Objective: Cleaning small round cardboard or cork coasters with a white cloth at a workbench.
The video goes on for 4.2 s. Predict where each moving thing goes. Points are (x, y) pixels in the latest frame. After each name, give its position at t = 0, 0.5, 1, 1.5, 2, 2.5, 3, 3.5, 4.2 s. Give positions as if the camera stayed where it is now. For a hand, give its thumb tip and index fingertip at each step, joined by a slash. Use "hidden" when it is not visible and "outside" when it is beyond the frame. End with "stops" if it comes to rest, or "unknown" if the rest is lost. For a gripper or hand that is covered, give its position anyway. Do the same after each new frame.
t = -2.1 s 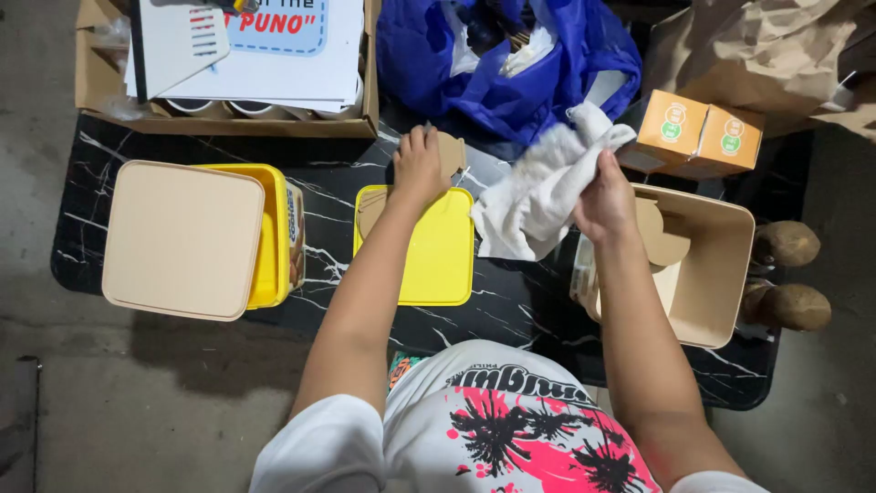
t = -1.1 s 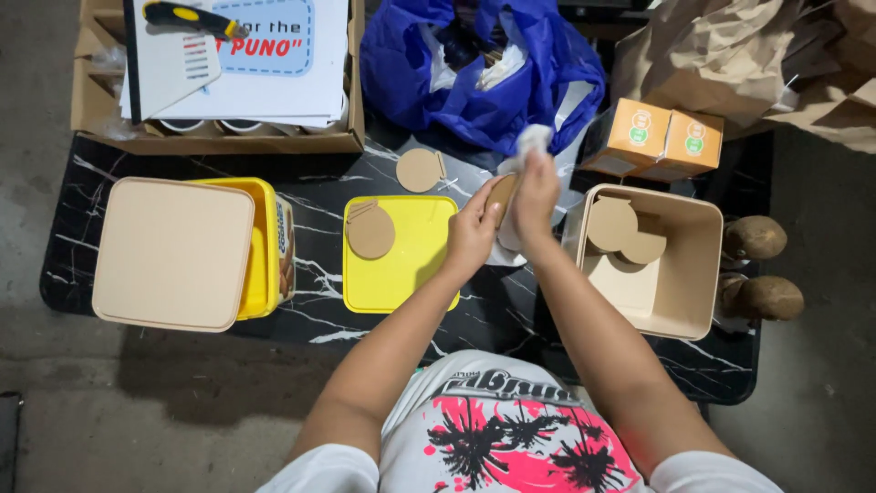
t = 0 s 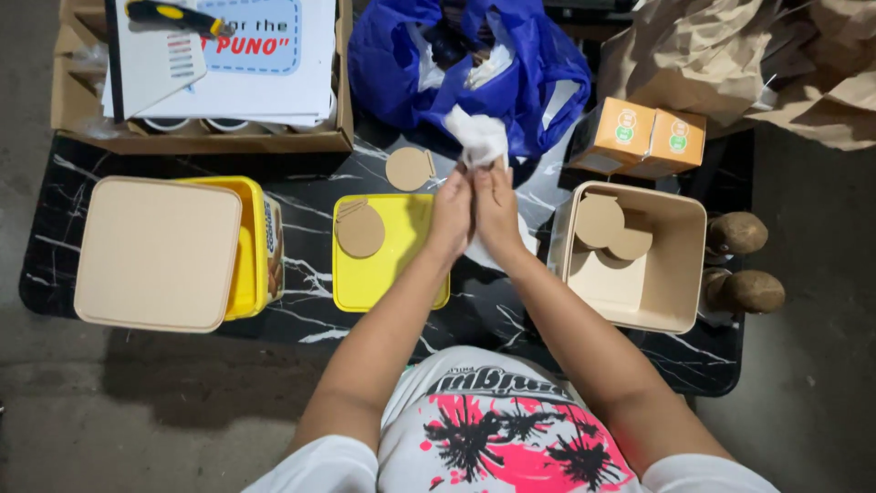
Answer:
white cloth: (480, 151) (506, 197) (479, 206) (506, 225) (474, 183) (497, 210) (493, 206) (493, 194) (484, 167)
round brown coaster: hidden (492, 164) (473, 146) (500, 173) (465, 186) (471, 189) (366, 214) (360, 225) (360, 225)
left hand: (473, 172)/(481, 153) (485, 185)/(483, 160) (457, 149)/(455, 151) (485, 193)/(477, 195) (469, 178)/(469, 167) (468, 194)/(466, 198) (397, 226)/(362, 204) (420, 177)/(408, 140) (473, 181)/(470, 166)
right hand: (480, 172)/(476, 156) (522, 130)/(502, 143) (499, 161)/(484, 151) (533, 145)/(518, 155) (479, 177)/(465, 175) (503, 146)/(496, 147) (523, 143)/(514, 146) (538, 140)/(515, 138) (486, 151)/(490, 135)

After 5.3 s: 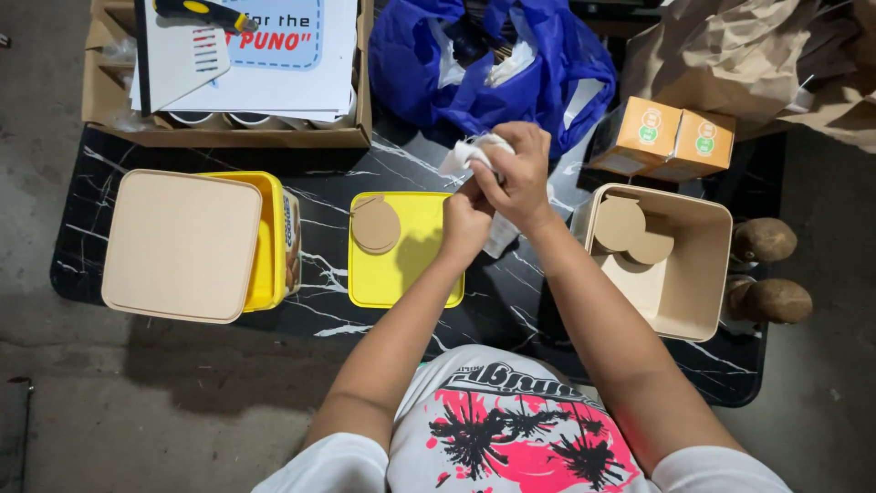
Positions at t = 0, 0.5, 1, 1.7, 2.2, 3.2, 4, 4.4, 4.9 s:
white cloth: (482, 164) (506, 118) (510, 186) (472, 164) (501, 195) (502, 201) (498, 198) (478, 196) (478, 196)
round brown coaster: hidden (478, 155) (492, 167) (418, 192) (373, 207) (381, 208) stops
blue fabric bag: (493, 71) (493, 71) (493, 71) (493, 71) (493, 71) (493, 71) (493, 71) (490, 31) (489, 47)
left hand: (495, 189)/(496, 178) (488, 169)/(483, 182) (479, 174)/(476, 161) (456, 170)/(487, 164) (415, 182)/(394, 172) (412, 203)/(379, 175) (421, 186)/(413, 166) (456, 83)/(458, 45) (450, 131)/(451, 120)
right hand: (474, 164)/(482, 146) (509, 161)/(511, 138) (553, 133)/(528, 141) (471, 175)/(471, 168) (529, 151)/(528, 162) (529, 157)/(526, 170) (530, 164)/(529, 174) (481, 109)/(491, 109) (487, 106)/(482, 100)

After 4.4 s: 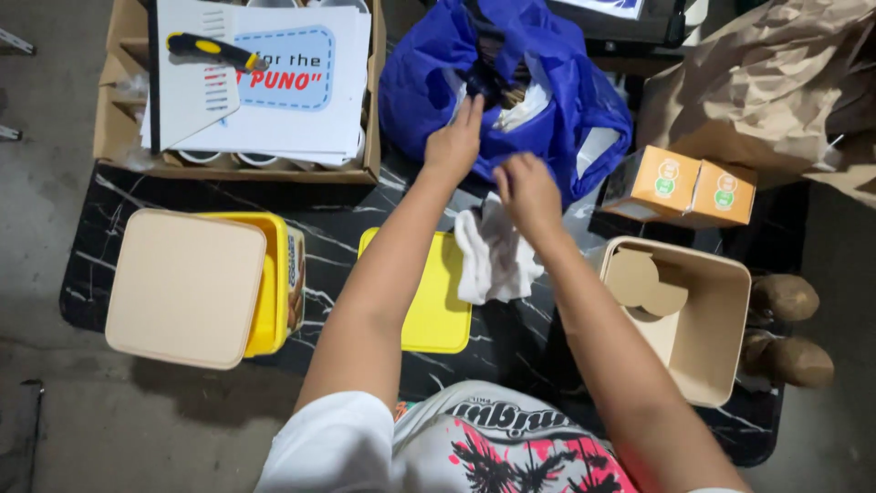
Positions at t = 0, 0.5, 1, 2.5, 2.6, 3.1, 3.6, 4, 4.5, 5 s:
white cloth: (495, 253) (495, 253) (495, 253) (495, 253) (495, 253) (480, 279) (512, 236) (509, 237) (519, 237) (521, 219)
blue fabric bag: (506, 96) (505, 104) (509, 101) (513, 118) stops
stack of round brown coasters: hidden (499, 98) (499, 98) (487, 151) (468, 182) (448, 211) (448, 230) (450, 220) stops
round brown coaster: hidden hidden hidden hidden hidden hidden hidden hidden (515, 259) (519, 240)
left hand: (471, 135)/(474, 98) (462, 183)/(464, 170) (505, 153)/(497, 144) (467, 182)/(443, 146) (477, 215)/(452, 154) (457, 230)/(422, 189) (444, 234)/(471, 244) (501, 257)/(521, 253) (504, 251)/(523, 273) (504, 235)/(530, 253)
right hand: (494, 177)/(504, 176) (501, 165)/(496, 157) (529, 168)/(522, 160) (507, 144)/(510, 151) (484, 183)/(485, 177) (464, 240)/(473, 224) (551, 231)/(539, 235) (529, 247)/(534, 223) (547, 222)/(538, 233) (546, 204)/(543, 203)

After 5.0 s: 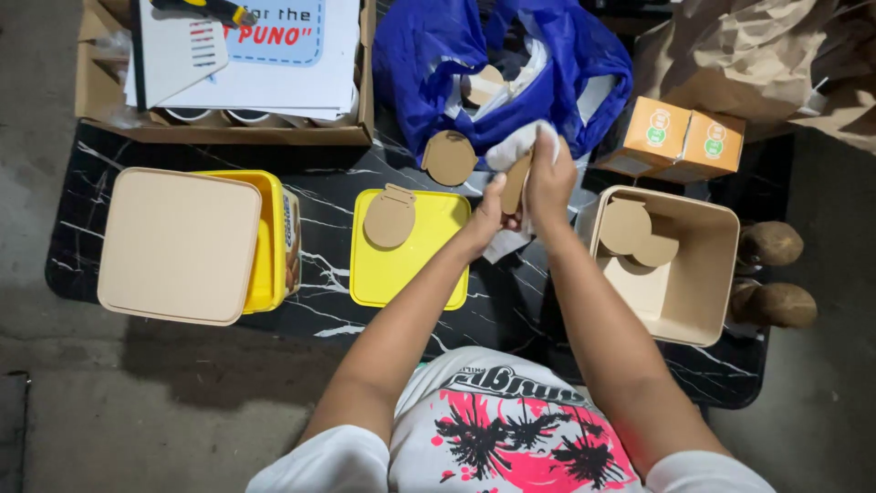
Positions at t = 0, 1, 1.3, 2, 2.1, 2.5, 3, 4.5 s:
white cloth: (517, 157) (524, 148) (516, 205) (511, 171) (517, 181) (496, 181) (532, 160) (531, 205)
round brown coaster: (515, 183) (510, 173) (506, 164) (521, 190) (523, 194) (510, 181) (494, 165) (392, 215)
left hand: (500, 178)/(525, 198) (506, 195)/(506, 201) (491, 183)/(492, 191) (514, 187)/(520, 177) (524, 200)/(527, 183) (513, 215)/(516, 210) (492, 174)/(496, 182) (452, 170)/(429, 146)
right hand: (541, 138)/(538, 141) (547, 151)/(525, 150) (531, 178)/(505, 172) (529, 164)/(509, 171) (541, 158)/(524, 170) (500, 196)/(506, 186) (518, 185)/(527, 167) (578, 164)/(576, 147)

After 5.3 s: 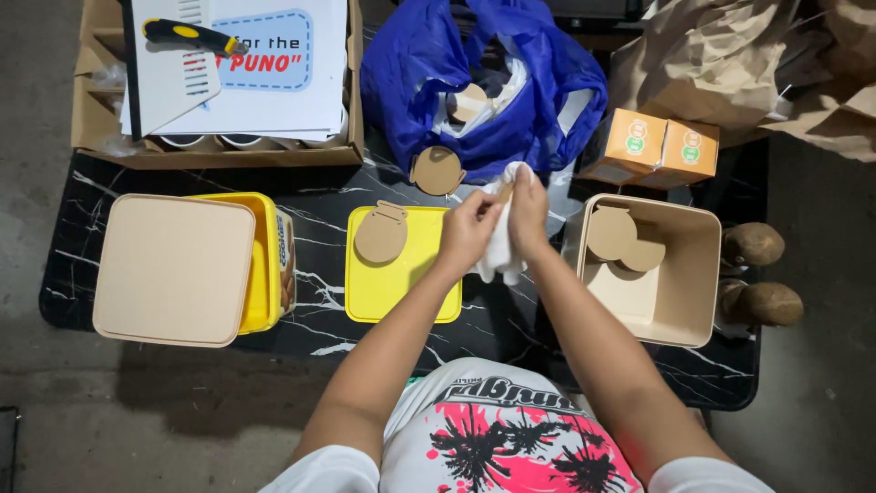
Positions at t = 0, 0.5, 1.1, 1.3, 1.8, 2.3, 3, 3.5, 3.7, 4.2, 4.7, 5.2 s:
white cloth: (505, 230) (515, 228) (518, 208) (526, 162) (523, 169) (512, 200) (490, 182) (472, 246) (488, 226) (507, 217) (525, 209) (518, 213)
round brown coaster: (504, 192) (514, 187) (516, 187) (510, 179) (498, 163) (491, 188) (483, 192) (427, 174) (384, 198) (366, 218) (382, 234) (382, 234)
left hand: (500, 206)/(496, 202) (510, 189)/(509, 178) (510, 197)/(507, 183) (500, 188)/(501, 180) (498, 189)/(496, 187) (479, 185)/(472, 177) (484, 192)/(492, 179) (414, 154)/(430, 151) (383, 172)/(384, 173) (406, 197)/(394, 187) (435, 176)/(419, 176) (432, 155)/(428, 154)
right hand: (525, 168)/(513, 178) (531, 164)/(529, 168) (537, 147)/(522, 161) (517, 170)/(521, 159) (513, 182)/(509, 173) (517, 183)/(520, 176) (507, 175)/(499, 171) (463, 209)/(455, 212) (501, 183)/(491, 186) (537, 165)/(524, 168) (576, 170)/(560, 163) (565, 171)/(548, 171)

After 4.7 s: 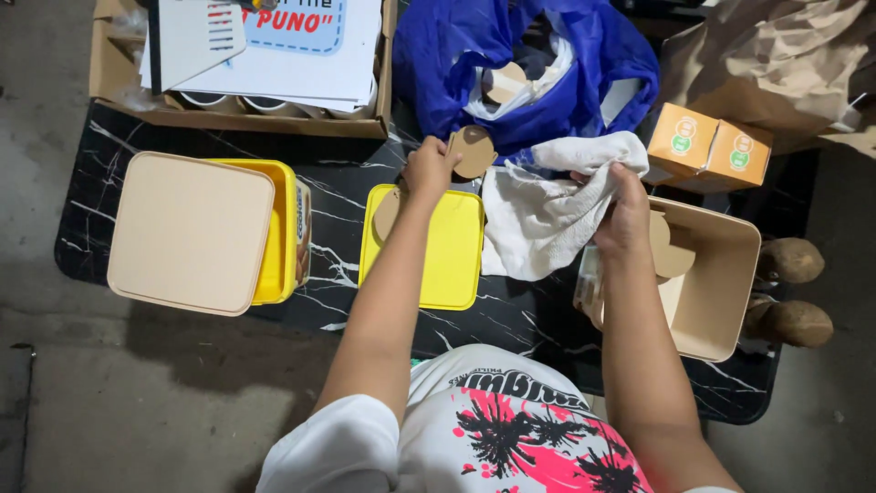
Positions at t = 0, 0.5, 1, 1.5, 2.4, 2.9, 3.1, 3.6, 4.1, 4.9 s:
white cloth: (554, 203) (546, 205) (528, 221) (536, 196) (527, 165) (532, 187) (533, 212) (531, 208) (510, 174) (517, 221)
round brown coaster: (469, 151) (477, 146) (542, 177) hidden hidden hidden (537, 184) (518, 168) (514, 173) (507, 183)
left hand: (461, 156)/(443, 153) (461, 135)/(458, 133) (532, 193)/(530, 184) (533, 202)/(536, 185) (501, 161)/(515, 164) (528, 163)/(533, 162) (539, 181)/(531, 156) (530, 170)/(492, 138) (490, 165)/(516, 166) (494, 169)/(497, 158)
right hand: (617, 167)/(599, 156) (603, 165)/(584, 163) (570, 154)/(554, 167) (541, 174)/(542, 162) (509, 206)/(507, 178) (549, 175)/(559, 143) (565, 164)/(560, 157) (542, 174)/(535, 170) (511, 190)/(520, 159) (533, 184)/(511, 182)

